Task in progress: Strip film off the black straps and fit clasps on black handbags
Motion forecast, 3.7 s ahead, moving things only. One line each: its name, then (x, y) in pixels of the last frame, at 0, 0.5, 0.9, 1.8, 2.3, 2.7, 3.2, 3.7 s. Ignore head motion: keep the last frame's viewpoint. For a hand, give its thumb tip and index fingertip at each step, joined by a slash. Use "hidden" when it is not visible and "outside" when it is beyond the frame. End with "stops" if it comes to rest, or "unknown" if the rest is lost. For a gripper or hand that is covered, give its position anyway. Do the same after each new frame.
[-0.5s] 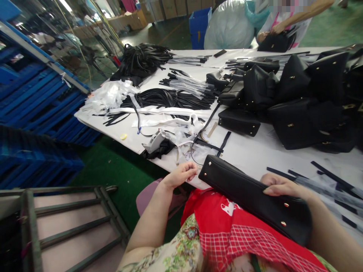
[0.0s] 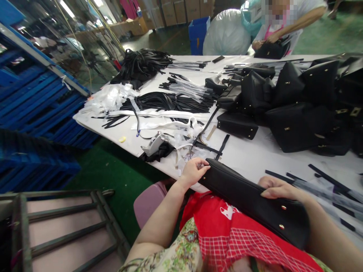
black handbag with gold clasp: (255, 201) (253, 199) (253, 198) (251, 198) (251, 198) (269, 183) (288, 166) (313, 159)
left hand: (209, 167)/(208, 166) (210, 167)/(208, 169) (211, 166)/(210, 167) (212, 166)/(212, 166) (211, 166)/(209, 169) (197, 161)/(196, 165) (199, 161)/(198, 160) (216, 161)/(218, 163)

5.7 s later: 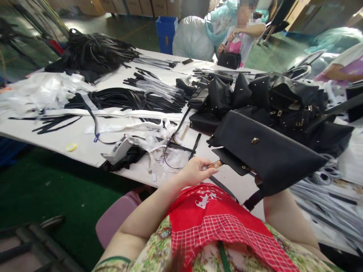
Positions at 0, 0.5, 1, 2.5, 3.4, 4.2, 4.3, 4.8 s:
black handbag with gold clasp: (264, 155) (266, 156) (270, 157) (245, 157) (231, 142) (232, 148) (233, 148) (235, 153)
left hand: (218, 171)/(214, 175) (224, 172)/(219, 171) (236, 173)/(237, 170) (245, 182)/(246, 182) (250, 167)/(254, 165) (239, 163)/(233, 162) (239, 163)/(231, 162) (237, 167)/(225, 162)

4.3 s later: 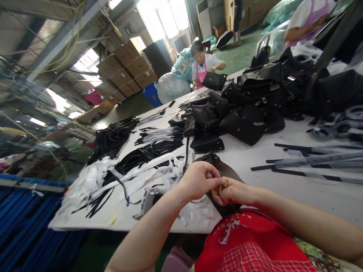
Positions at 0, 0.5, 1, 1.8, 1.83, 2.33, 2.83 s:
black handbag with gold clasp: (216, 168) (220, 172) (216, 168) (221, 168) (221, 168) (214, 179) (212, 174)
left hand: (225, 182)/(220, 183) (226, 186)/(217, 184) (224, 187)/(223, 191) (222, 188)/(220, 193) (221, 187)/(219, 192) (217, 183)/(217, 175) (222, 187)/(221, 190)
right hand: (226, 203)/(221, 205) (225, 204)/(222, 208) (220, 202)/(221, 196) (220, 193)/(221, 192) (220, 194)/(220, 193) (226, 189)/(221, 195) (216, 194)/(229, 204)

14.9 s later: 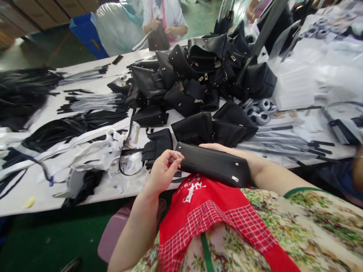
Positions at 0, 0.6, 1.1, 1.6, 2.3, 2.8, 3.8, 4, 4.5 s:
black handbag with gold zipper and clasp: hidden (209, 163) (225, 139) (205, 144) (205, 153) (198, 157) (195, 154) stops
left hand: (182, 160)/(181, 162) (231, 181)/(228, 180) (153, 156)/(151, 159) unknown

